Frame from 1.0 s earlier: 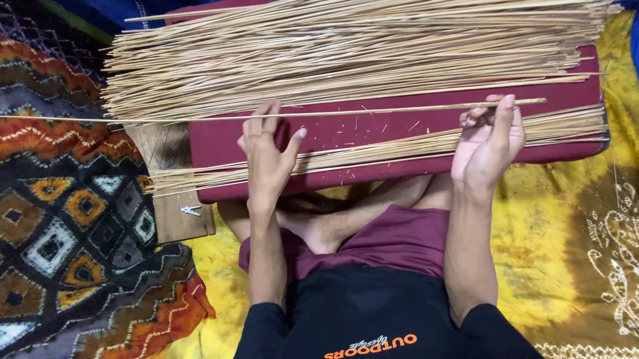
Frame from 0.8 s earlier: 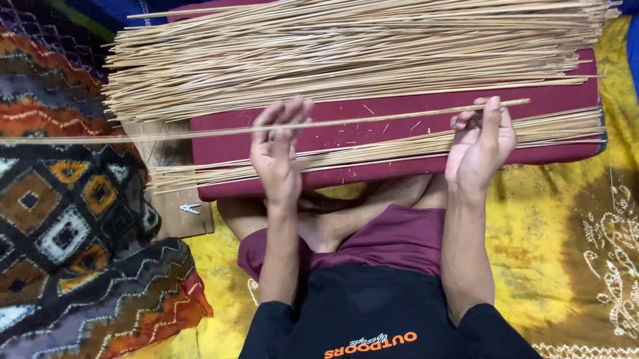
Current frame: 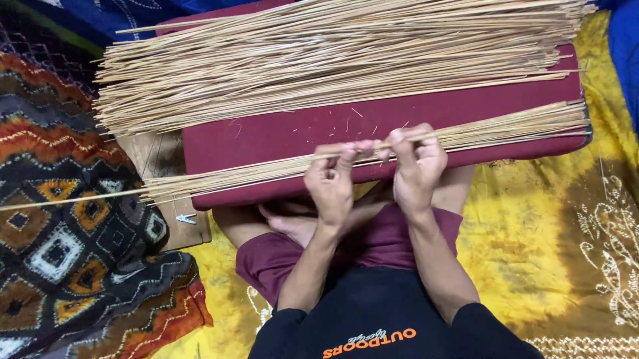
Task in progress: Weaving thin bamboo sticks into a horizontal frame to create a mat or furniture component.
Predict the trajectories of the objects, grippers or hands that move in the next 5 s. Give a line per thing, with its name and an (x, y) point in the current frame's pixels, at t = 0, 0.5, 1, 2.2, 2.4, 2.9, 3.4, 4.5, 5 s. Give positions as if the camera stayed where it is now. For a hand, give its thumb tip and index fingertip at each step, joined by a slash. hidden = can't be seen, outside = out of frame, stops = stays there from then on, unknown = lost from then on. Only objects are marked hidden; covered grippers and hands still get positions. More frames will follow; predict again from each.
single long thin bamboo stick: (215, 177) (216, 176) (219, 191) (219, 171) (220, 182) (218, 171) (219, 179) (245, 172) (246, 168)
left hand: (354, 147)/(357, 148) (356, 150)/(363, 153) (366, 157)/(371, 160) (342, 151)/(349, 154) (351, 152)/(356, 158) (344, 149)/(313, 154) (338, 149)/(309, 157) (360, 159)/(324, 162) (364, 158)/(334, 160)
right hand: (394, 133)/(396, 143) (391, 138)/(392, 151) (402, 136)/(395, 152) (409, 149)/(382, 148) (395, 140)/(398, 148) (390, 141)/(387, 146) (390, 144)/(379, 149) (429, 137)/(397, 156) (392, 147)/(376, 172)

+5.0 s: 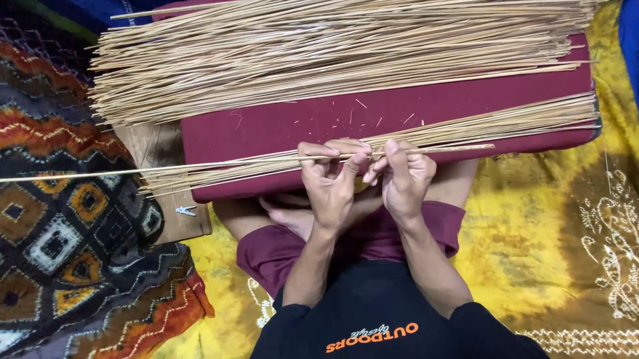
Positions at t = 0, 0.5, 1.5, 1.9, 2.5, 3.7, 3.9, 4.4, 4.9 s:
single long thin bamboo stick: (245, 163) (224, 163) (218, 158) (213, 157) (211, 159) (211, 164) (215, 165) (221, 169) (212, 184)
left hand: (366, 152)/(335, 154) (343, 147)/(314, 150) (335, 142)/(309, 146) (330, 143)/(307, 147) (327, 144)/(306, 147) (337, 145)/(315, 147) (342, 148)/(321, 152) (322, 148)/(326, 149) (336, 153)/(345, 156)
right hand: (394, 141)/(378, 166) (381, 155)/(380, 146) (400, 143)/(391, 145) (420, 148)/(397, 141) (402, 145)/(398, 140) (393, 136)/(393, 142) (424, 121)/(404, 141) (424, 125)/(421, 139) (447, 113)/(420, 136)

